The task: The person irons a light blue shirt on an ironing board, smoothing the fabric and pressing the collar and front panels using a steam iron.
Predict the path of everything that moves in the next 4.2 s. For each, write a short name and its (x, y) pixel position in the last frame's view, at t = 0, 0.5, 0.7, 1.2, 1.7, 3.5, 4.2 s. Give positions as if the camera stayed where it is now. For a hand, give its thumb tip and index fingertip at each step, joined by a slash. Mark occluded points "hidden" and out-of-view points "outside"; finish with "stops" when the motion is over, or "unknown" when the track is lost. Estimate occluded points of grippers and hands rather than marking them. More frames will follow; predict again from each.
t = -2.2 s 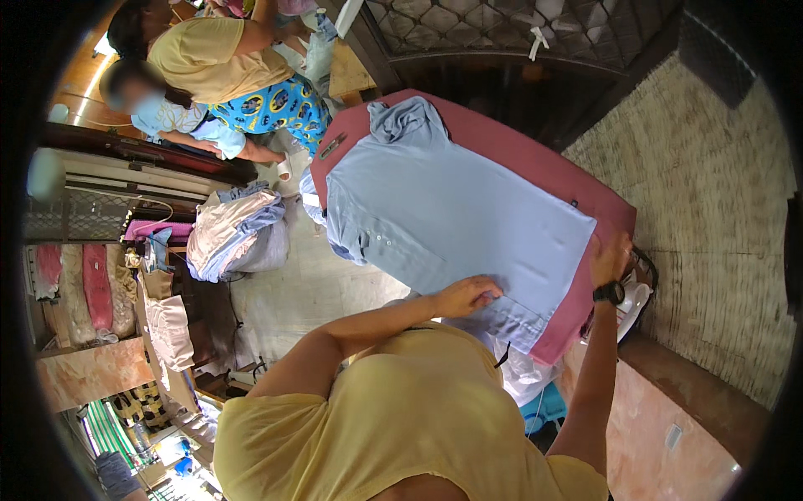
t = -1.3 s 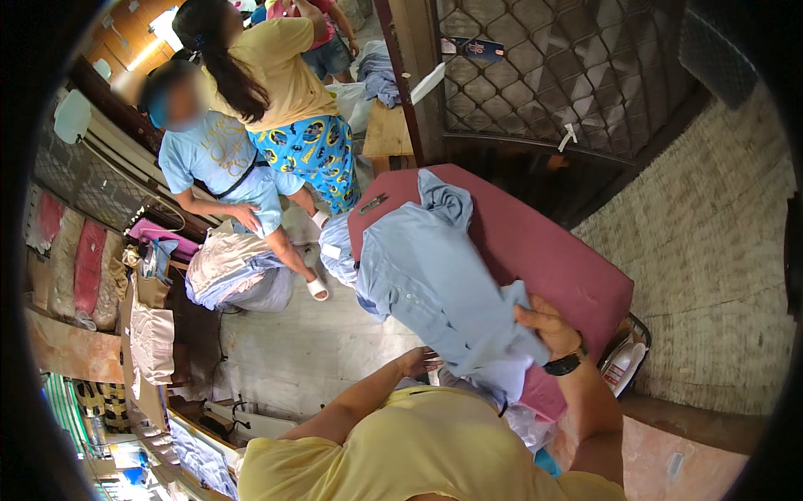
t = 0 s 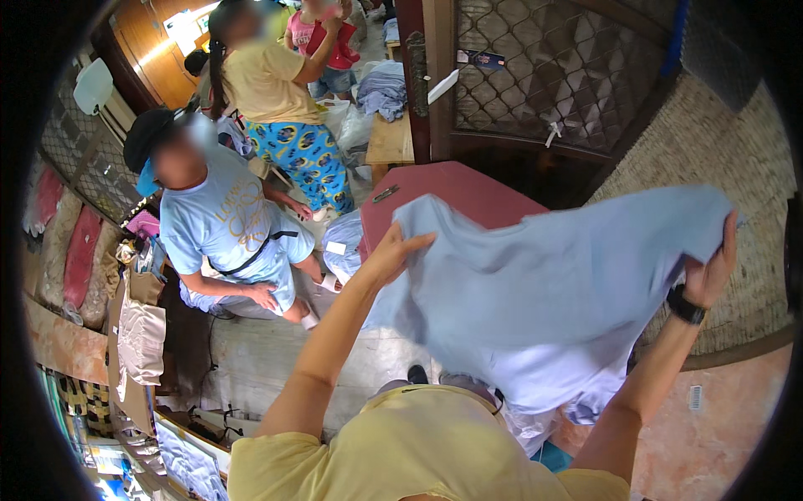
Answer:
light blue shirt: (546, 288) (566, 253) (511, 299) (513, 291) (522, 282) (515, 279) (511, 252)
left hand: (430, 235)/(423, 214) (489, 165)/(491, 151) (441, 245)/(444, 237) (404, 302)/(401, 308) (389, 313)/(377, 305) (418, 286)/(407, 271) (418, 286)/(406, 272)
right hand: (729, 220)/(719, 200) (716, 330)/(713, 320) (625, 373)/(620, 366) (539, 419)/(542, 422) (522, 399)/(527, 405) (576, 337)/(592, 325) (560, 305)/(577, 292)

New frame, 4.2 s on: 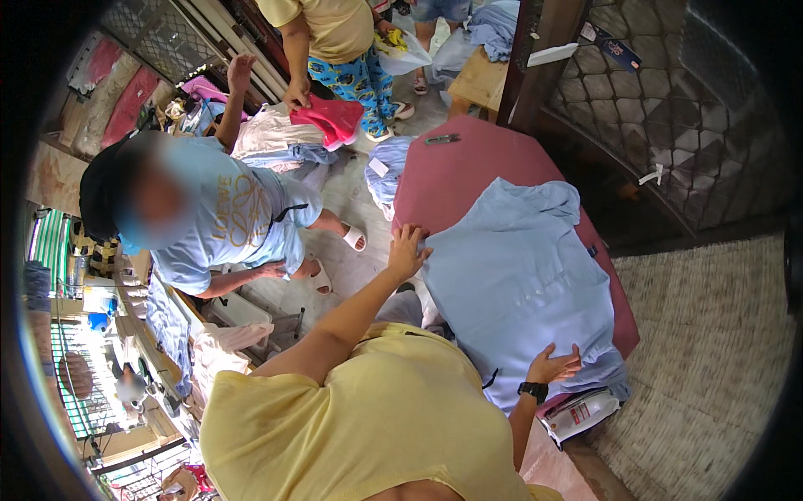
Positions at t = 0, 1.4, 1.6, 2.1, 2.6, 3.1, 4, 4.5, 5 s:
pair of red rubber boots: (331, 120) (331, 120) (331, 120) (338, 128) (322, 144) (310, 149) (322, 132) (327, 111) (378, 63)
left hand: (430, 250)/(425, 232) (374, 233)/(370, 230) (333, 181)/(314, 177) (332, 135)/(324, 138) (316, 155)/(316, 156) (303, 161)/(299, 154) (306, 130)/(307, 122) (282, 116)/(289, 110) (303, 133)/(301, 128)
right hand: (553, 347)/(575, 346) (455, 216)/(464, 205) (451, 210)/(461, 200) (450, 211)/(462, 200) (369, 163)/(386, 140) (324, 141)/(334, 130) (321, 156)/(336, 130) (336, 126)/(349, 114) (384, 57)/(394, 55)

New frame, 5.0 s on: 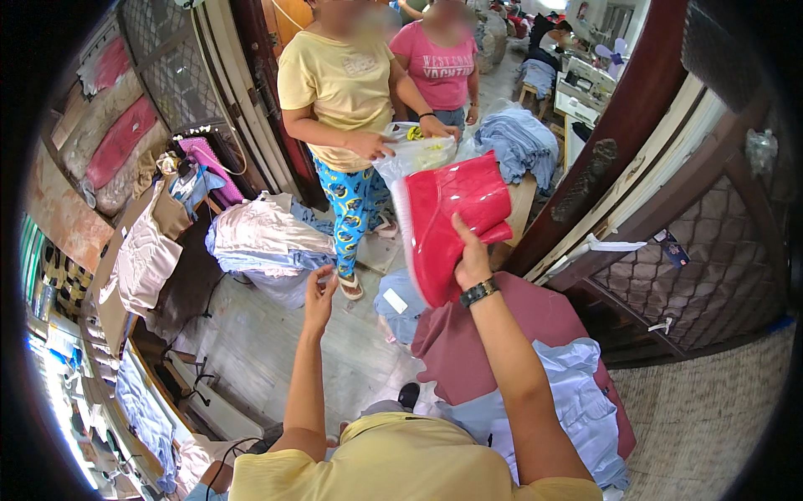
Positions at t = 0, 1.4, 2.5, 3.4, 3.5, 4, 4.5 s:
pair of red rubber boots: (452, 225) (327, 235) (334, 261) (323, 392) stops
white plastic bag: (412, 157) (360, 295) (356, 294) (353, 267) (351, 264) (329, 263) (325, 270)
left hand: (337, 278)/(332, 267) (336, 317)/(333, 306) (334, 335)/(328, 321) (377, 285)/(378, 279) (377, 280)/(378, 274) (343, 269)/(340, 258) (287, 268)/(284, 256)
right hand: (457, 217)/(461, 208) (368, 259)/(356, 228) (368, 277)/(360, 255) (396, 244)/(412, 245) (394, 246)/(405, 255) (354, 233)/(355, 243) (354, 308)/(359, 306)

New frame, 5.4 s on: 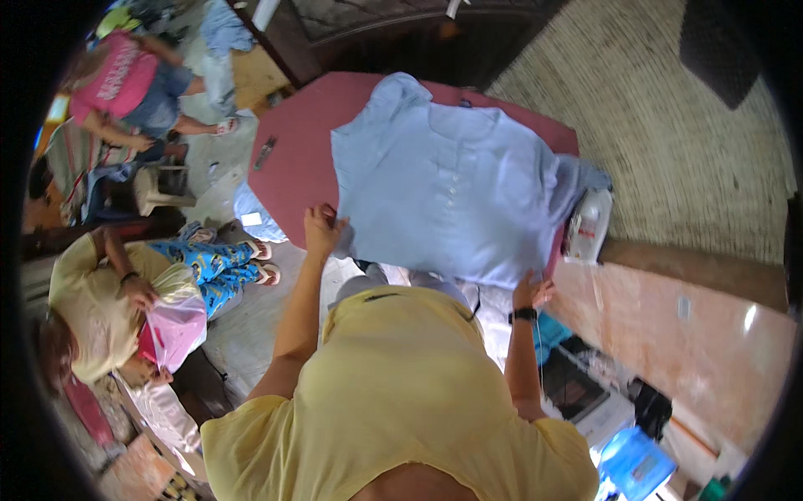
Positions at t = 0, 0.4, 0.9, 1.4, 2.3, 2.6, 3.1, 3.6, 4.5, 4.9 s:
light blue shirt: (452, 194) (449, 193) (437, 191) (431, 196) (433, 197) (425, 189) (437, 190) (448, 197) (435, 193) (434, 198)
left hand: (349, 219)/(334, 212) (339, 221)/(330, 222) (349, 131)/(333, 122) (338, 99)/(327, 93) (388, 134)/(381, 126) (377, 122)/(371, 113) (400, 111)/(394, 102) (486, 148)/(490, 126) (402, 104)/(399, 95) (406, 113)/(400, 106)
right hand: (531, 270)/(552, 277) (533, 274)/(543, 272) (502, 189)/(517, 177) (425, 121)/(437, 106) (427, 121)/(430, 115) (459, 103)/(462, 99) (493, 129)/(498, 124) (511, 151)/(525, 140) (483, 132)/(487, 126) (426, 149)/(433, 145)

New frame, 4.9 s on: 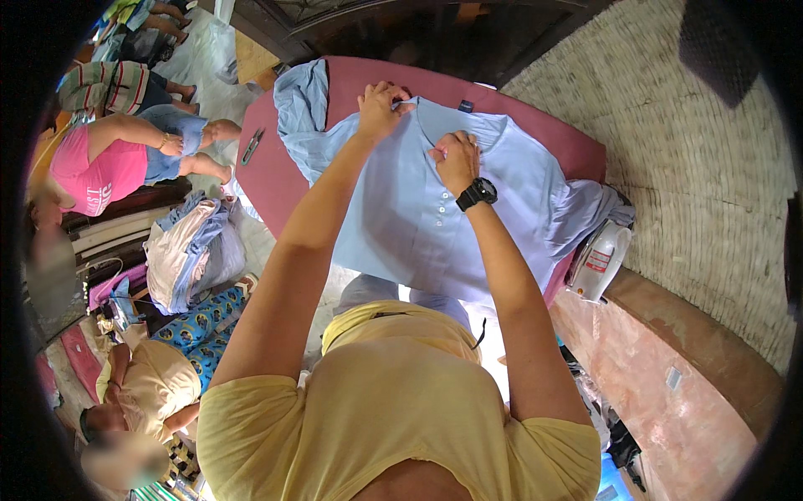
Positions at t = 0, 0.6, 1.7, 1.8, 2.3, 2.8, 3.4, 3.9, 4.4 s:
white steam iron: (598, 259) (598, 259) (598, 259) (598, 259) (598, 259) (606, 266) (526, 174) (514, 177) (513, 140)
left hand: (413, 108)/(406, 99) (425, 121)/(420, 104) (490, 155)/(507, 139) (490, 154)/(509, 139) (505, 142)/(521, 131) (504, 138)/(519, 135) (505, 116)/(507, 107) (503, 108)/(506, 105) (450, 90)/(445, 82)
right hand: (433, 152)/(440, 149) (438, 150)/(434, 148) (516, 139)/(526, 135) (519, 141)/(529, 137) (604, 205)/(619, 215) (629, 234)/(638, 239) (522, 143)/(554, 156) (509, 148)/(541, 148) (502, 111)/(534, 114)

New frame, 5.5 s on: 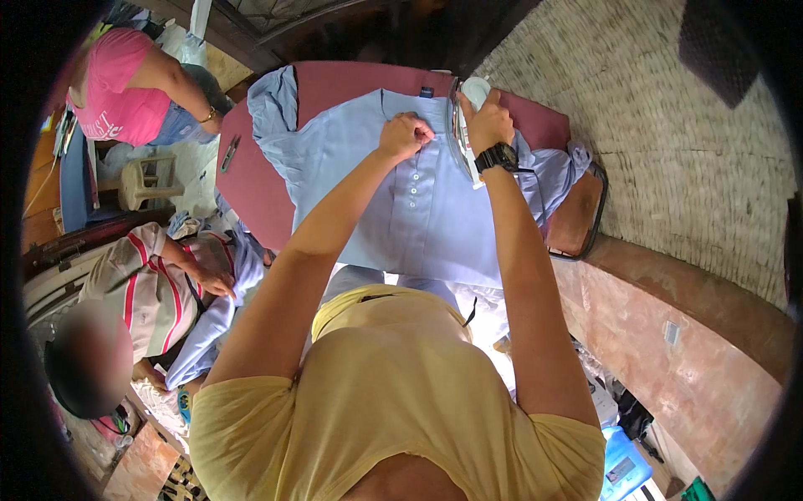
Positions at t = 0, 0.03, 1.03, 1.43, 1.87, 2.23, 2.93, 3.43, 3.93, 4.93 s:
white steam iron: (470, 125) (470, 129) (446, 156) (449, 157) (403, 157) (393, 139) (372, 121) (365, 125) (387, 137) (467, 132)
left hand: (428, 137)/(425, 134) (429, 138)/(425, 134) (409, 140)/(407, 130) (407, 152)/(415, 144) (374, 100)/(371, 88) (386, 96)/(377, 91) (345, 114)/(339, 106) (352, 107)/(347, 103) (391, 97)/(385, 89) (422, 59)/(407, 58)
right hand: (458, 96)/(492, 101) (458, 96)/(492, 100) (435, 137)/(465, 120) (438, 134)/(468, 117) (409, 147)/(425, 117) (398, 130)/(422, 105) (383, 117)/(404, 91) (387, 116)/(403, 88) (415, 136)/(432, 107) (465, 131)/(495, 115)

